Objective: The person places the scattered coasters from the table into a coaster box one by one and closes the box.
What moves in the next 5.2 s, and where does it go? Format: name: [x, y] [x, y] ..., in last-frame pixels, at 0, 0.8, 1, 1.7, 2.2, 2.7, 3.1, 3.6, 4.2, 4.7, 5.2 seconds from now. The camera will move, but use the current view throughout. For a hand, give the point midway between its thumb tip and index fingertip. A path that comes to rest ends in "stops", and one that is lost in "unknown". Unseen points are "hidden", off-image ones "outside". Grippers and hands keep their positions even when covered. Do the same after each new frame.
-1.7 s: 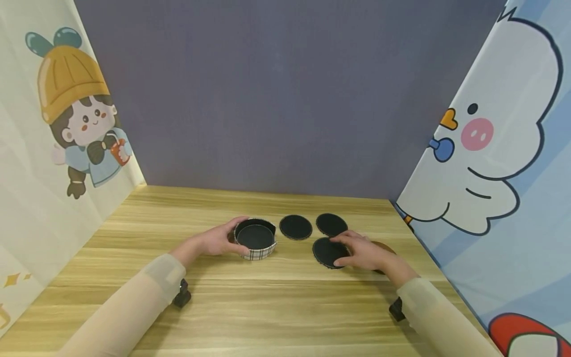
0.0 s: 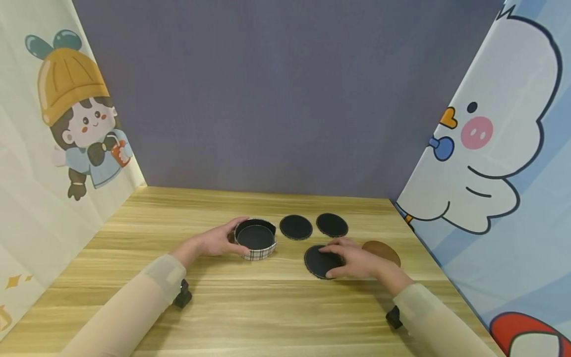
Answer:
round black coaster: [323, 261] [310, 266] [306, 265] [301, 265] [301, 266] [301, 266] [300, 254] [286, 239] [260, 233] [254, 232] [254, 234]
right hand: [325, 265] [319, 270] [318, 271] [306, 269] [300, 271] [300, 271] [298, 258] [283, 243] [258, 234] stops

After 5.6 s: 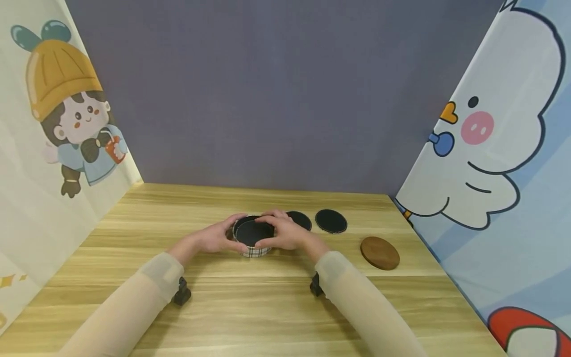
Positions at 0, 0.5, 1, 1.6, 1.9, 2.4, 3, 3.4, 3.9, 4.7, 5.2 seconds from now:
round black coaster: [300, 221] [300, 221] [300, 221] [300, 221] [295, 225] [292, 228] [299, 244] [301, 255] [302, 257] stops
right hand: [256, 233] [281, 227] [304, 230] [310, 230] [299, 230] [295, 236] [299, 254] [302, 266] stops

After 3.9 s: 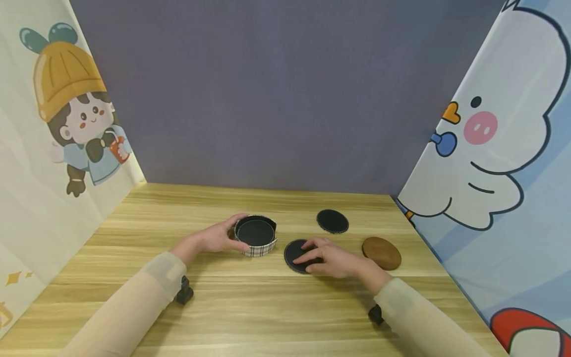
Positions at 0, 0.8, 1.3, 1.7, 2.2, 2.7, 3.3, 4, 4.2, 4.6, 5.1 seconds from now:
round black coaster: [302, 256] [303, 257] [302, 259] [303, 260] [301, 247] [284, 237] [260, 230] stops
right hand: [303, 269] [301, 265] [300, 267] [302, 263] [298, 250] [280, 239] [257, 231] [254, 233] [254, 233] [254, 234] [261, 233]

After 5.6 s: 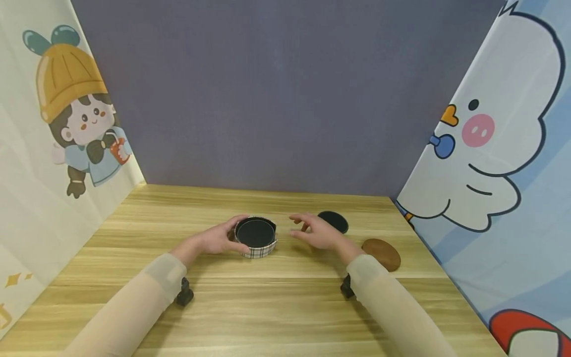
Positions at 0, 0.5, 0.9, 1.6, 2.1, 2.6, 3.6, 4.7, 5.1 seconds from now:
round black coaster: [334, 221] [334, 221] [332, 222] [331, 221] [330, 222] [327, 230] [321, 247] [314, 260] [314, 260]
right hand: [292, 226] [319, 226] [333, 224] [326, 222] [326, 223] [323, 233] [319, 251] [318, 262] [313, 263]

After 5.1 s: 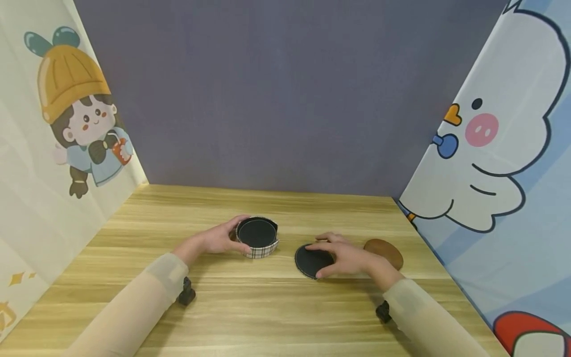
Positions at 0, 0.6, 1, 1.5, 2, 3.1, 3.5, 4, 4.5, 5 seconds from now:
round black coaster: [314, 261] [315, 262] [311, 259] [301, 243] [279, 234] [256, 231] stops
right hand: [314, 264] [312, 270] [309, 263] [299, 247] [277, 237] [254, 235] [255, 236] [256, 236] [268, 234] [288, 239]

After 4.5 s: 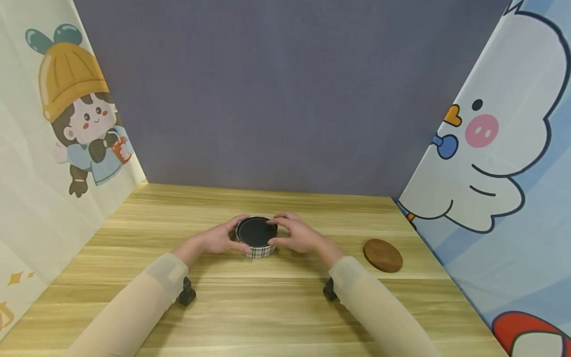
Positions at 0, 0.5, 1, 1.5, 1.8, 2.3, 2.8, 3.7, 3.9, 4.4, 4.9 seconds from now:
round brown wooden lid: [383, 255] [383, 255] [383, 255] [383, 255] [383, 255] [385, 255] [384, 258] [361, 249] [347, 242] [308, 238] [282, 234]
right hand: [269, 234] [289, 239] [318, 244] [353, 247] [373, 251] [387, 255] [385, 258] [359, 252] [345, 245] [306, 242] [278, 237]

